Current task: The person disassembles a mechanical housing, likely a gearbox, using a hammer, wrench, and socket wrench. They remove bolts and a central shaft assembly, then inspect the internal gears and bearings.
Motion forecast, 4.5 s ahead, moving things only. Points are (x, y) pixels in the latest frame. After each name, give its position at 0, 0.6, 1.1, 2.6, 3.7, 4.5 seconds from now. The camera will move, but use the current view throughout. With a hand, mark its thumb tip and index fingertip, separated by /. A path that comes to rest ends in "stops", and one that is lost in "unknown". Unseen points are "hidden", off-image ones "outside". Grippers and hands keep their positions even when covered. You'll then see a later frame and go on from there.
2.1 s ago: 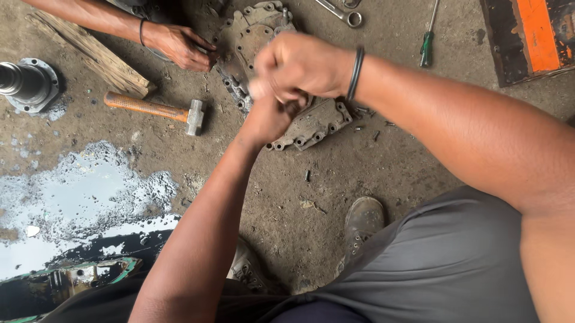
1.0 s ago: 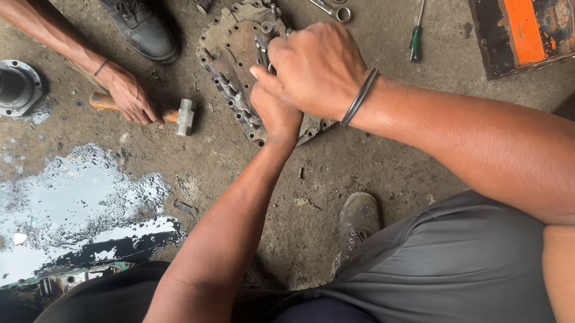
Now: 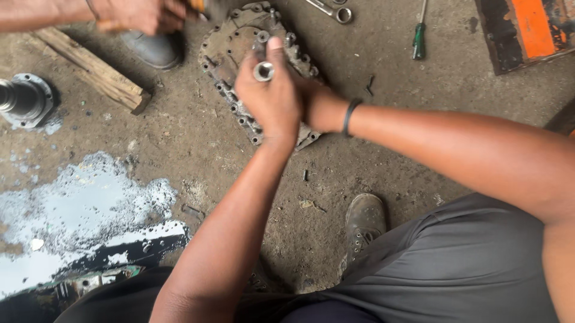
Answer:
long steel socket extension bar: (264, 73) (274, 78) (284, 81) hidden hidden hidden
left hand: (278, 42)/(277, 69) (288, 51)/(290, 75) (308, 60)/(294, 80) (239, 33)/(257, 54) (254, 32)/(268, 63) (255, 40)/(259, 77)
right hand: (289, 95)/(283, 85) (283, 115)/(282, 104) (282, 107)/(279, 104) (267, 106)/(272, 102) (271, 99)/(269, 91) (269, 111)/(278, 106)

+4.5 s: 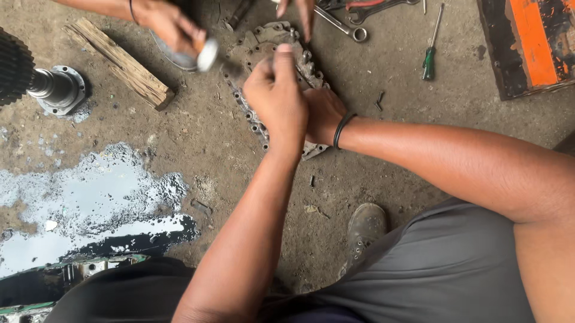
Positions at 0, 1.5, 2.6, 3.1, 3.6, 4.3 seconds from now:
left hand: (287, 48)/(287, 83) (350, 90)/(321, 103) (331, 91)/(310, 104) (326, 64)/(314, 91) (306, 54)/(304, 84) (330, 69)/(319, 87)
right hand: (291, 117)/(301, 113) (298, 120)/(304, 116) (291, 120)/(302, 118) (294, 119)/(303, 115) (292, 117)/(292, 110) (290, 110)/(297, 101)

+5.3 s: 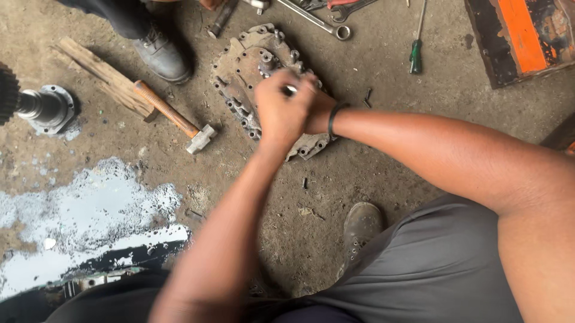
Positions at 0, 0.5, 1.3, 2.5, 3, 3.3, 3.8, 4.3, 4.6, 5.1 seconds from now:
long steel socket extension bar: (290, 91) (296, 90) (265, 96) hidden (280, 114) hidden hidden hidden hidden hidden
ratchet wrench with black grip: hidden hidden (206, 41) (206, 41) (206, 41) (221, 68) (211, 42) (216, 54) (228, 56) (197, 131)
left hand: (305, 76)/(298, 87) (322, 99)/(310, 96) (289, 74)/(288, 77) (303, 83)/(293, 88) (309, 101)/(301, 90) (309, 97)/(305, 84) (317, 96)/(316, 89) (327, 98)/(331, 92) (328, 96)/(329, 91) (326, 112)/(330, 95)
right hand: (281, 118)/(278, 101) (283, 121)/(283, 115) (281, 116)/(277, 105) (280, 123)/(272, 112) (301, 109)/(298, 103) (247, 88)/(254, 60) (257, 80)/(275, 72) (282, 86)/(304, 64) (281, 81)/(297, 65) (278, 116)/(285, 102)

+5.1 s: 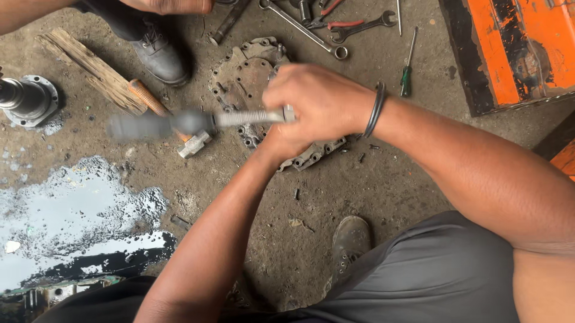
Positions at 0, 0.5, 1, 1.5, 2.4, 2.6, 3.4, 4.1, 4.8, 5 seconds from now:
long steel socket extension bar: hidden hidden hidden hidden (285, 104) (308, 114) hidden hidden hidden hidden
ratchet wrench with black grip: (220, 120) (232, 145) (242, 172) (236, 158) (340, 79) (340, 56) (340, 59) (323, 127) (320, 122) (331, 61)
left hand: (321, 122)/(326, 107) (324, 122)/(330, 103) (323, 123)/(330, 119) (323, 120)/(322, 111) (301, 106)/(308, 100) (321, 119)/(323, 110) (294, 101)/(299, 95) (309, 108)/(304, 99) (299, 107)/(305, 99) (308, 109)/(311, 103)
right hand: (280, 121)/(288, 107) (291, 133)/(295, 120) (283, 142)/(276, 136) (270, 154)/(270, 140) (342, 79)/(377, 42) (321, 73)/(350, 12) (319, 92)/(362, 90) (310, 197)/(359, 176) (287, 223)/(322, 187) (308, 103)/(353, 106)

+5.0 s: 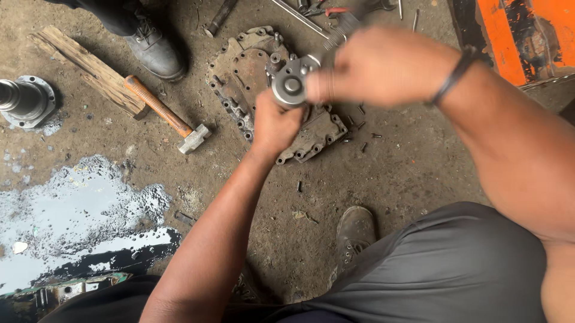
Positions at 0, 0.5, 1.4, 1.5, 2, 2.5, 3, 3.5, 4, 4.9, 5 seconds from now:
long steel socket extension bar: hidden hidden (289, 170) (289, 171) (252, 202) stops
ratchet wrench with black grip: (328, 47) (251, 80) (396, 158) (402, 159) stops
left hand: (306, 100)/(309, 94) (334, 120)/(342, 108) (287, 181)/(281, 180) (286, 174)/(277, 173) (284, 121)/(278, 128) (290, 124)/(282, 123) (316, 174)/(308, 175) (302, 186)/(297, 190) (310, 185)/(303, 190) (349, 165)/(358, 160) (351, 162)/(358, 160)
right hand: (305, 93)/(353, 94) (282, 106)/(302, 99) (393, 172)/(401, 171) (396, 168)/(405, 167) (362, 100)/(376, 86) (341, 153)/(344, 139) (337, 140)/(341, 127) (360, 120)/(366, 105) (363, 158)/(368, 146) (379, 108)/(379, 106) (366, 100)/(372, 96)

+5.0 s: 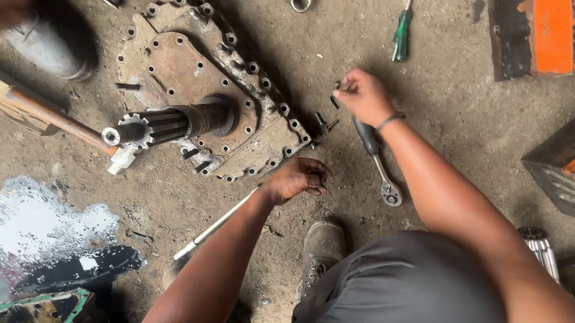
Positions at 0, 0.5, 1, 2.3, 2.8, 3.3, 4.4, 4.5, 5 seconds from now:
left hand: (321, 181)/(329, 175) (323, 151)/(309, 159) (311, 151)/(306, 151) (317, 157)/(318, 141) (314, 167)/(314, 153) (314, 168)/(313, 159) (349, 220)/(348, 204) (337, 218)/(336, 203) (273, 161)/(271, 157)
right hand: (332, 95)/(341, 87) (320, 126)/(321, 110) (316, 143)/(314, 126) (352, 139)/(358, 137) (345, 161)/(345, 156) (329, 179)/(333, 166) (338, 181)/(333, 191) (343, 180)/(337, 189) (383, 184)/(382, 189)

